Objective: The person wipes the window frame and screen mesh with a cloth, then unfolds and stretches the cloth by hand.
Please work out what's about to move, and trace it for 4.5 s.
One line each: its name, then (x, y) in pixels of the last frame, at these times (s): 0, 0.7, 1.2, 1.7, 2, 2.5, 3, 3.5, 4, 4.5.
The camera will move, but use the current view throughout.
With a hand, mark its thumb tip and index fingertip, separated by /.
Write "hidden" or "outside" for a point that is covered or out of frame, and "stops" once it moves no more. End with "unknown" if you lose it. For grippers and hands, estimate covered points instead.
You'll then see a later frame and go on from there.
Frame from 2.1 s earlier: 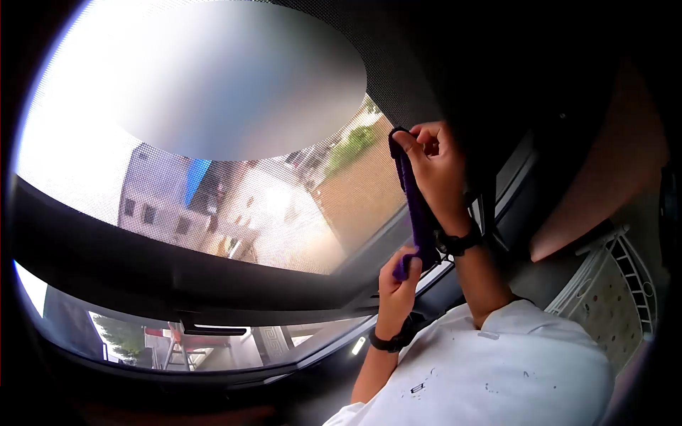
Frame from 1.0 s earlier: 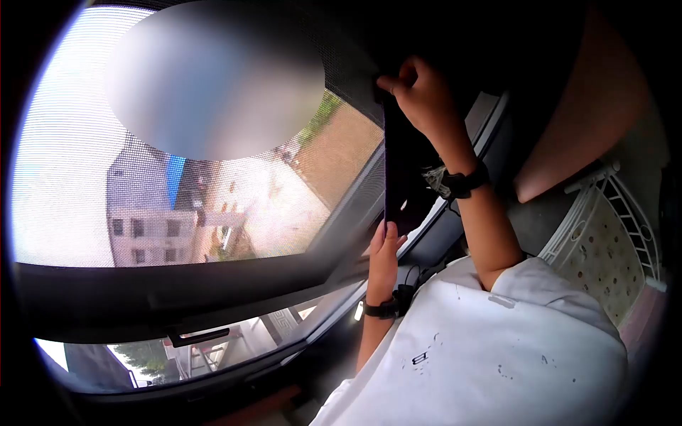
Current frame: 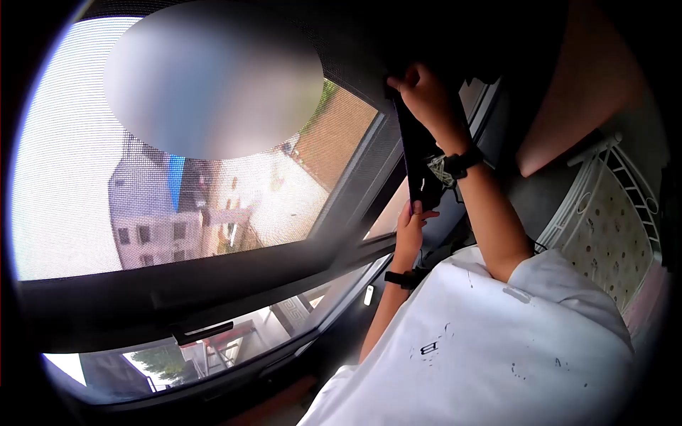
purple cloth: (416, 154) (430, 180) (420, 192) (406, 215) (392, 237) (373, 281) (362, 299) (356, 303) (337, 303) (309, 308)
left hand: (417, 200)/(426, 199) (426, 220)/(431, 223) (411, 234)/(415, 238) (397, 260)/(400, 263) (382, 281)/(383, 283) (377, 319)/(383, 318) (388, 333)/(397, 333) (377, 335)/(388, 332) (365, 331)/(377, 322) (350, 332)/(360, 322)
right hand: (388, 81)/(405, 82) (423, 116)/(434, 116) (419, 128)/(426, 131) (400, 151)/(410, 162) (386, 175)/(398, 190) (351, 234)/(359, 244) (337, 262)/(345, 270) (322, 265)/(329, 272) (299, 265)/(303, 274) (262, 270)/(273, 280)

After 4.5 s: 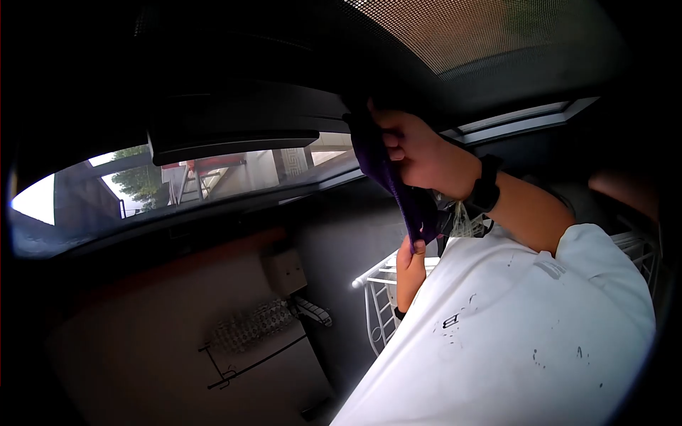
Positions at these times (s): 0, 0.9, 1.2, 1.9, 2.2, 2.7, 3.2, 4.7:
purple cloth: (396, 186) (364, 161) (366, 152) (417, 89) (474, 57) (568, 35) (600, 45) (605, 68)
left hand: (419, 237)/(428, 227) (426, 214)/(426, 216) (428, 214)/(426, 213) (442, 179)/(442, 176) (461, 163)/(462, 160) (514, 122)/(524, 122) (553, 122)/(559, 122) (548, 131)/(548, 144)
right hand: (367, 103)/(381, 125) (348, 79)/(367, 111) (357, 78)/(369, 108) (463, 44)/(472, 73) (530, 19)/(523, 34) unknown

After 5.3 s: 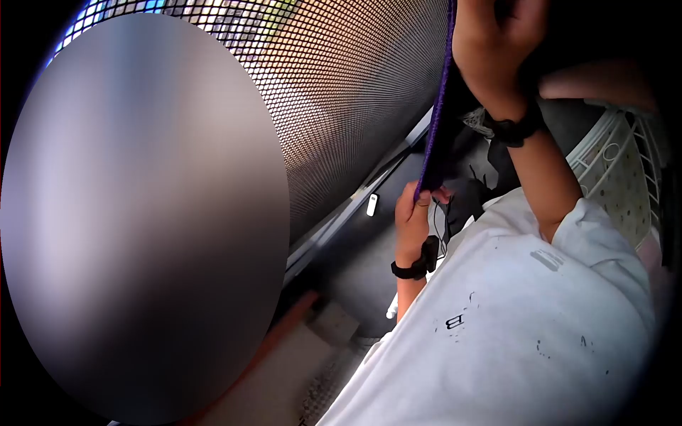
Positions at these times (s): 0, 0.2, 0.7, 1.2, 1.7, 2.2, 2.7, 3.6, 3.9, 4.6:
purple cloth: (442, 106) (443, 106) (431, 137) (405, 111) (387, 148) (381, 183) (501, 194) (490, 189) (467, 225) (262, 263)
left hand: (427, 191)/(438, 184) (429, 186)/(440, 183) (417, 193)/(427, 196) (412, 198)/(425, 200) (406, 223)/(416, 223) (401, 251)/(408, 248) (402, 268)/(410, 252) (399, 283)/(404, 266) (394, 283)/(396, 268) (384, 281)/(385, 285)
right hand: outside outside (419, 25)/(433, 12) (371, 117)/(384, 99) (353, 186)/(353, 171) (364, 233)/(359, 225) (600, 163)/(578, 151) (587, 206)/(614, 184) (546, 274)/(583, 277) unknown

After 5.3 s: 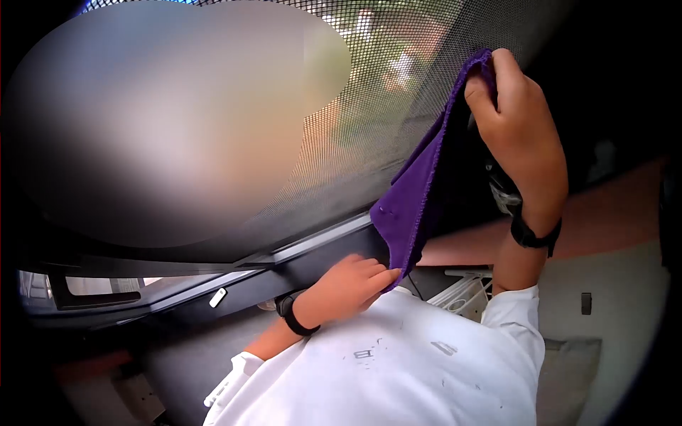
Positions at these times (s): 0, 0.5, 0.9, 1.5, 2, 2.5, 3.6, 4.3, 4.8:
purple cloth: (424, 181) (372, 198) (335, 238) (312, 268) (283, 205) (306, 175) (381, 123) (449, 138) (413, 138)
left hand: (379, 288)/(394, 274) (307, 274)/(313, 276) (303, 297)/(308, 299) (280, 280)/(283, 265) (255, 132)/(138, 97) (306, 147)/(173, 108) (441, 148)/(423, 74) (458, 172)/(481, 142) (392, 179)/(400, 131)
right hand: (470, 76)/(484, 86) (422, 126)/(439, 122) (359, 173)/(380, 168) (322, 231)/(331, 218) (350, 238)/(348, 208) (359, 213)/(359, 192) (395, 205)/(386, 197) (451, 193)/(439, 196) (434, 141)/(430, 139)

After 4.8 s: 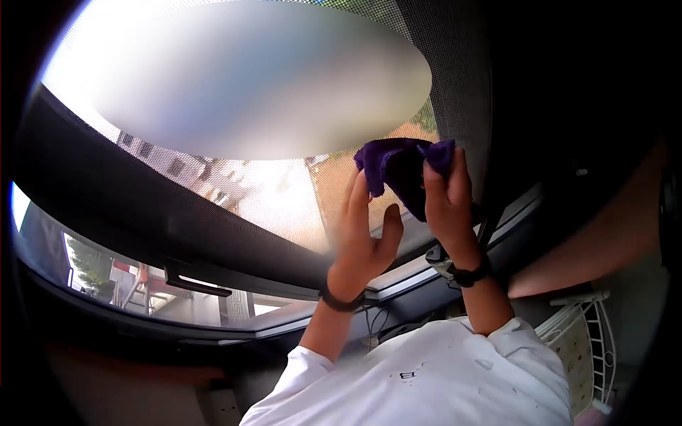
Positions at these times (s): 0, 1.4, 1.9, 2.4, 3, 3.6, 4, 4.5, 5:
purple cloth: (402, 168) (443, 191) (445, 203) (397, 228) (431, 240) (451, 239) (417, 238) (400, 233) (384, 240)
left hand: (388, 207)/(370, 168) (404, 245)/(408, 234) (397, 285)/(404, 280) (374, 298)/(381, 299) (395, 303)/(401, 307) (397, 300)/(406, 300) (373, 307)/(381, 309) (364, 302)/(370, 301) (345, 302)/(352, 300)
right hand: (429, 164)/(431, 162) (463, 143)/(475, 138) (473, 138)/(474, 146) (354, 206)/(367, 205) (458, 159)/(467, 164) (491, 156)/(499, 153) (448, 173)/(460, 173) (436, 177)/(447, 177) (413, 192)/(420, 191)

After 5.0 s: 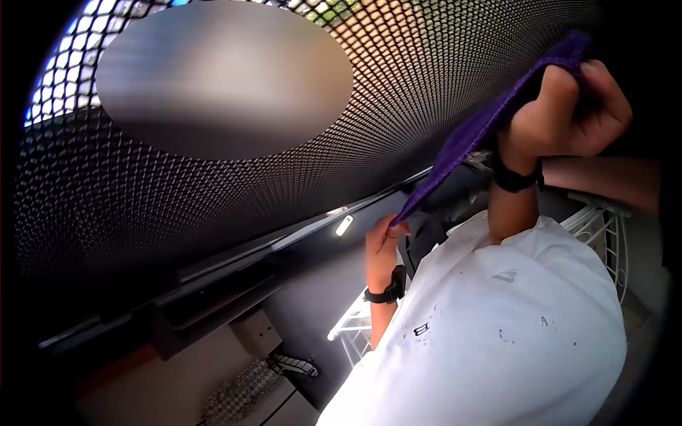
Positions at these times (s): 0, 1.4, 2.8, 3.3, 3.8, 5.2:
purple cloth: (476, 133) (353, 166) (555, 294) (617, 250) (591, 212) (406, 293)
left hand: (396, 223)/(403, 216) (376, 256)/(384, 253) (466, 416)/(475, 393) (551, 389)/(563, 368) (444, 372)/(457, 352) (358, 379)/(368, 376)
right hand: (569, 69)/(591, 76) (318, 224)/(340, 231) unknown

